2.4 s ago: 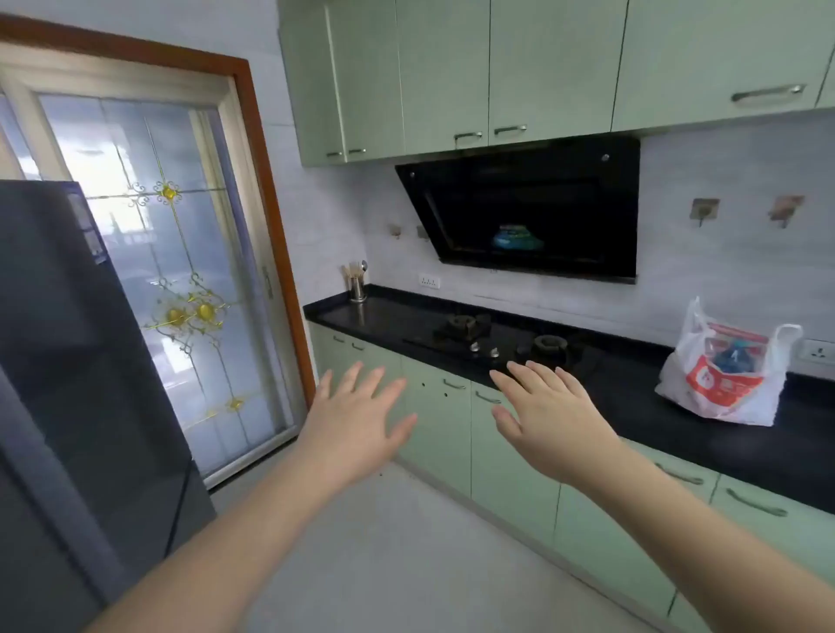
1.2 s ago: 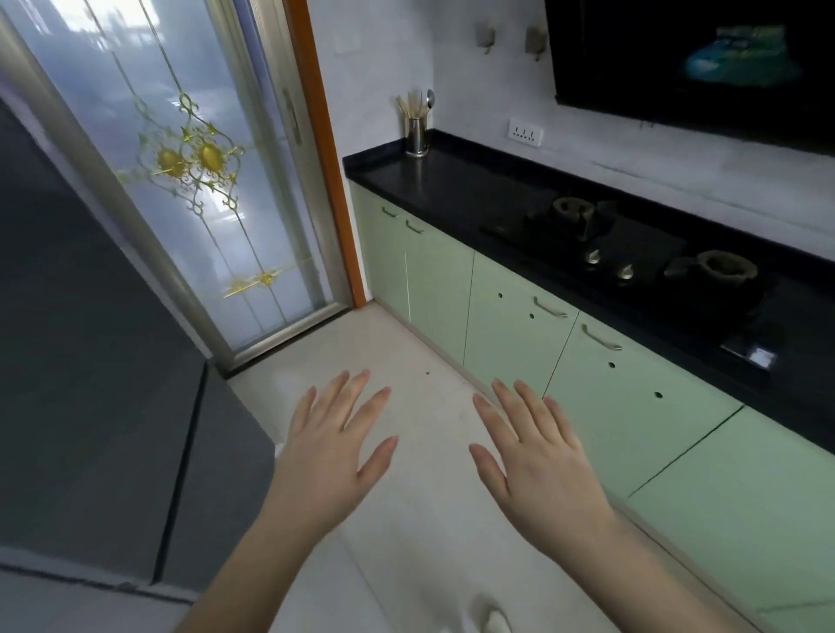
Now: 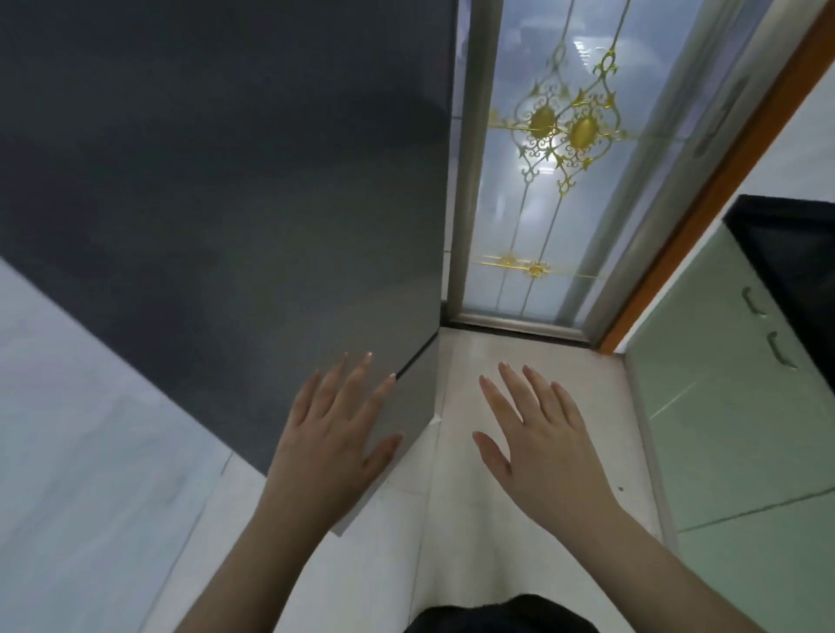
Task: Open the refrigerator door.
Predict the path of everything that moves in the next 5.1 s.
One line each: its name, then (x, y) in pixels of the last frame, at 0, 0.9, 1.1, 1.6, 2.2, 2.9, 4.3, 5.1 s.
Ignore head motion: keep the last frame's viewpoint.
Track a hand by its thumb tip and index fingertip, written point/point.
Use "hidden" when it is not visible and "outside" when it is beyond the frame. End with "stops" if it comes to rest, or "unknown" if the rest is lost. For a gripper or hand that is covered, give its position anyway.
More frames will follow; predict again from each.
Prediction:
dark gray upper refrigerator door: (254, 183) (254, 183) (254, 183) (254, 183) (254, 183) (272, 143) (420, 155) (618, 162)
left hand: (394, 433)/(380, 384) (327, 467)/(284, 443) (280, 478)/(233, 451) (157, 473)/(75, 429) (104, 292)/outside (90, 277)/(27, 283) (566, 384)/(534, 395) (677, 359)/(649, 298)
right hand: (481, 433)/(493, 386) (374, 393)/(346, 361) (329, 403)/(292, 367) (133, 298)/outside (55, 216)/outside (56, 233)/outside (612, 291)/(577, 226) outside

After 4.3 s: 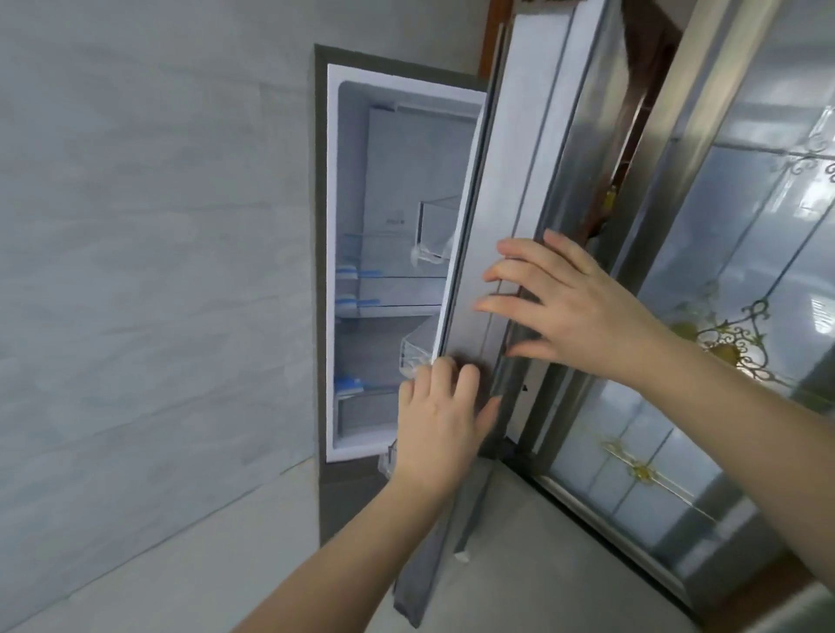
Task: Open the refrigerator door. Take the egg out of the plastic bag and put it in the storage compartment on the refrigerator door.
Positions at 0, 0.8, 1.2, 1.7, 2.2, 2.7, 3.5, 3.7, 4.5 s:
dark gray upper refrigerator door: (509, 287) (657, 350) (669, 314) (669, 314) (669, 314) (669, 314) (669, 314) (669, 314) hidden
left hand: (488, 398)/(463, 384) (597, 463)/(594, 413) (615, 427)/(626, 382) (615, 384)/(634, 341) (646, 387)/(659, 342) (661, 380)/(661, 342) (695, 516)/(726, 503) (735, 613)/(791, 597) unknown
right hand: (513, 342)/(485, 292) (722, 438)/(738, 387) (665, 419)/(698, 377) (686, 432)/(718, 395) (705, 427)/(745, 385) (716, 422)/(761, 379) (724, 569)/(792, 586) outside unknown

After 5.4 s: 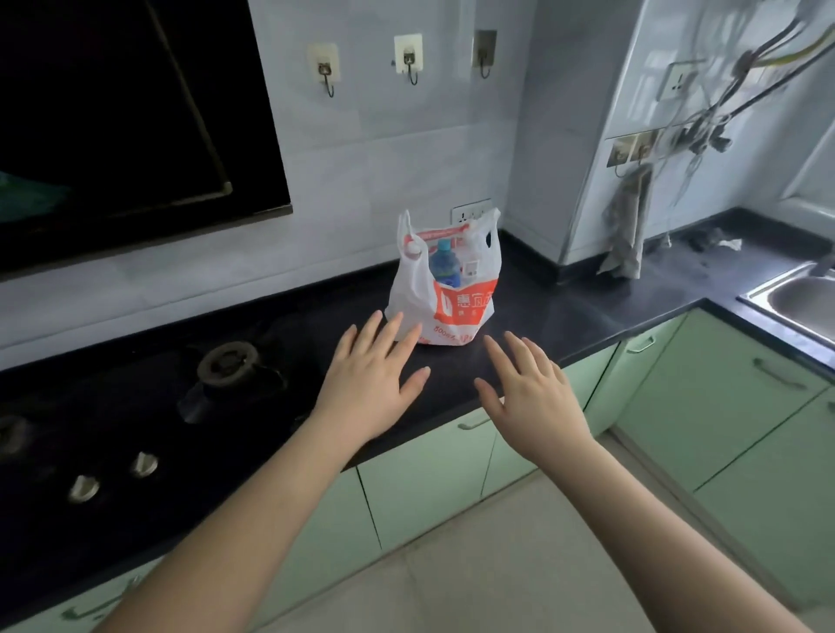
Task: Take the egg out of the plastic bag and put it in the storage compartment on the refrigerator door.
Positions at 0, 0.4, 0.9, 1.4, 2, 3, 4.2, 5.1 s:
white and red plastic bag: (446, 290) (446, 290) (446, 290) (451, 284) (453, 292) (454, 295) (453, 307) (451, 312)
left hand: (424, 365)/(415, 318) (476, 315)/(467, 278) (465, 270)/(452, 242) (445, 248)/(437, 225) (447, 246)/(437, 228) (432, 252)/(403, 234) (406, 283)/(403, 281) (413, 318)/(407, 317)
right hand: (479, 382)/(493, 338) (509, 329)/(515, 293) (499, 283)/(500, 259) (463, 254)/(467, 226) (458, 249)/(460, 226) (473, 232)/(471, 226) (487, 253)/(482, 246) (492, 284)/(490, 287)

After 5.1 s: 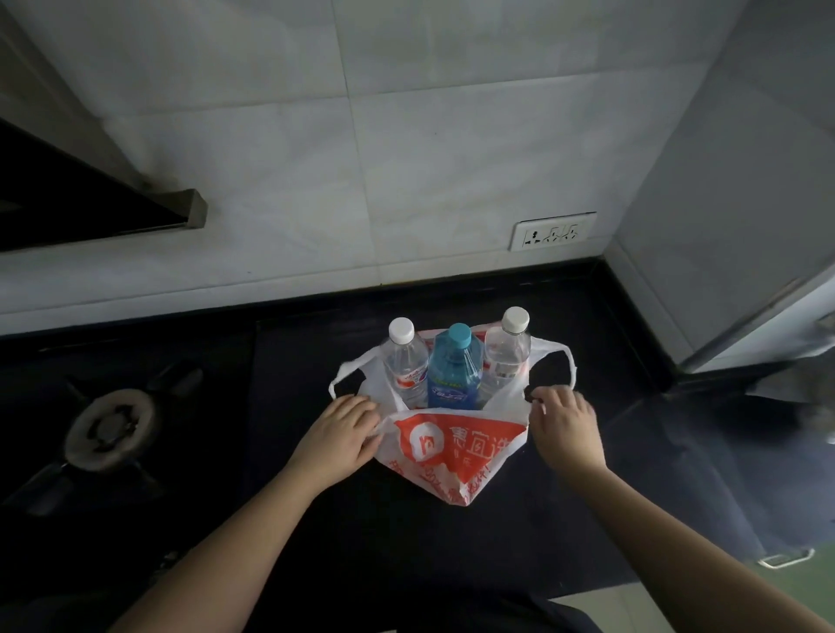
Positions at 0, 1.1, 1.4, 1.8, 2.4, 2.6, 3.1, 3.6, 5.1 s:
light brown egg: hidden (382, 415) (382, 415) hidden hidden hidden (378, 437) (294, 503) outside
light brown egg: hidden (495, 413) (495, 413) hidden hidden hidden (486, 428) (435, 501) outside
left hand: (381, 436)/(378, 421) (395, 467)/(383, 445) (392, 450)/(379, 446) (384, 436)/(384, 431) (391, 424)/(391, 404) (392, 423)/(393, 401) (395, 447)/(383, 413) (282, 497)/(304, 468) outside
right hand: (536, 403)/(534, 397) (490, 466)/(497, 439) (493, 446)/(498, 441) (483, 428)/(475, 401) (489, 432)/(481, 399) (490, 438)/(482, 397) (473, 441)/(480, 409) (425, 484)/(415, 462) outside

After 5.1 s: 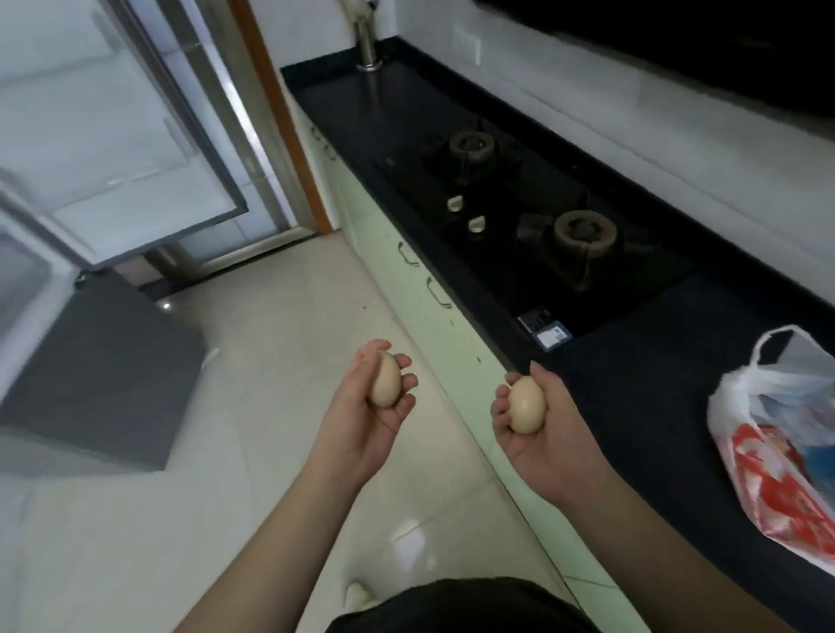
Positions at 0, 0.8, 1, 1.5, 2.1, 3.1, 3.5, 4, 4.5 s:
light brown egg: (384, 380) outside outside (3, 303) outside outside outside outside outside
light brown egg: (526, 405) (133, 402) (117, 360) (130, 250) (63, 215) outside outside outside outside
left hand: (384, 353)/(392, 349) outside outside outside/(5, 277) outside outside outside outside outside
right hand: (522, 363)/(504, 380) (116, 369)/(110, 385) (101, 330)/(93, 346) (118, 227)/(106, 243) (55, 200)/(44, 208) outside outside outside outside

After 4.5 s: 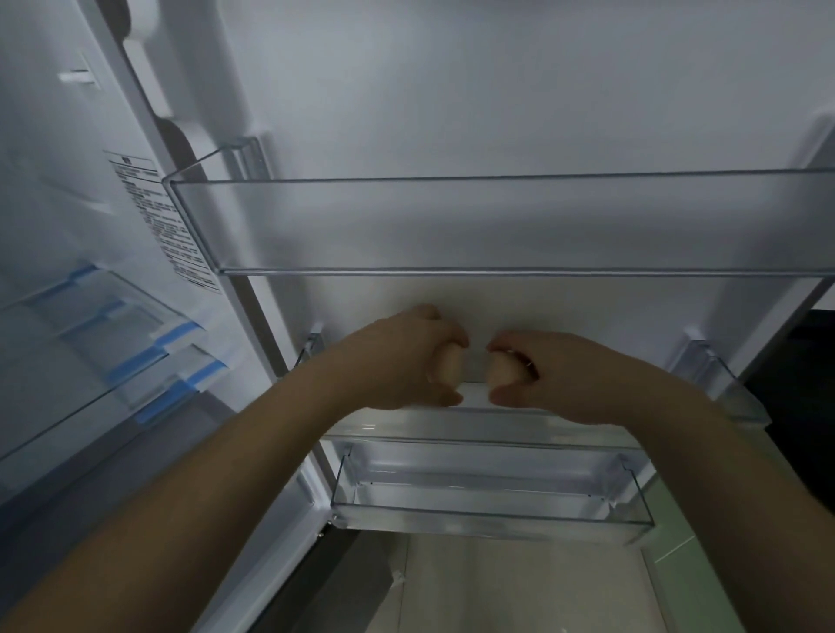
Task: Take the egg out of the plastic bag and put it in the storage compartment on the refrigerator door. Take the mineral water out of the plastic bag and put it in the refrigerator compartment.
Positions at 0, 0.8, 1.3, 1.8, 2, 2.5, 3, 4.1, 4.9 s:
light brown egg: (447, 365) (459, 381) (450, 382) (450, 382) (450, 382) (450, 382) (450, 382) hidden hidden
left hand: (461, 395)/(471, 335) (458, 394)/(462, 364) (464, 372)/(452, 344) (469, 462)/(442, 383) (454, 487)/(432, 396) (376, 630)/(371, 485) outside unknown
right hand: (485, 393)/(483, 357) (481, 397)/(494, 372) (505, 366)/(498, 350) (502, 430)/(502, 390) (492, 448)/(492, 398) (462, 586)/(483, 494) outside unknown

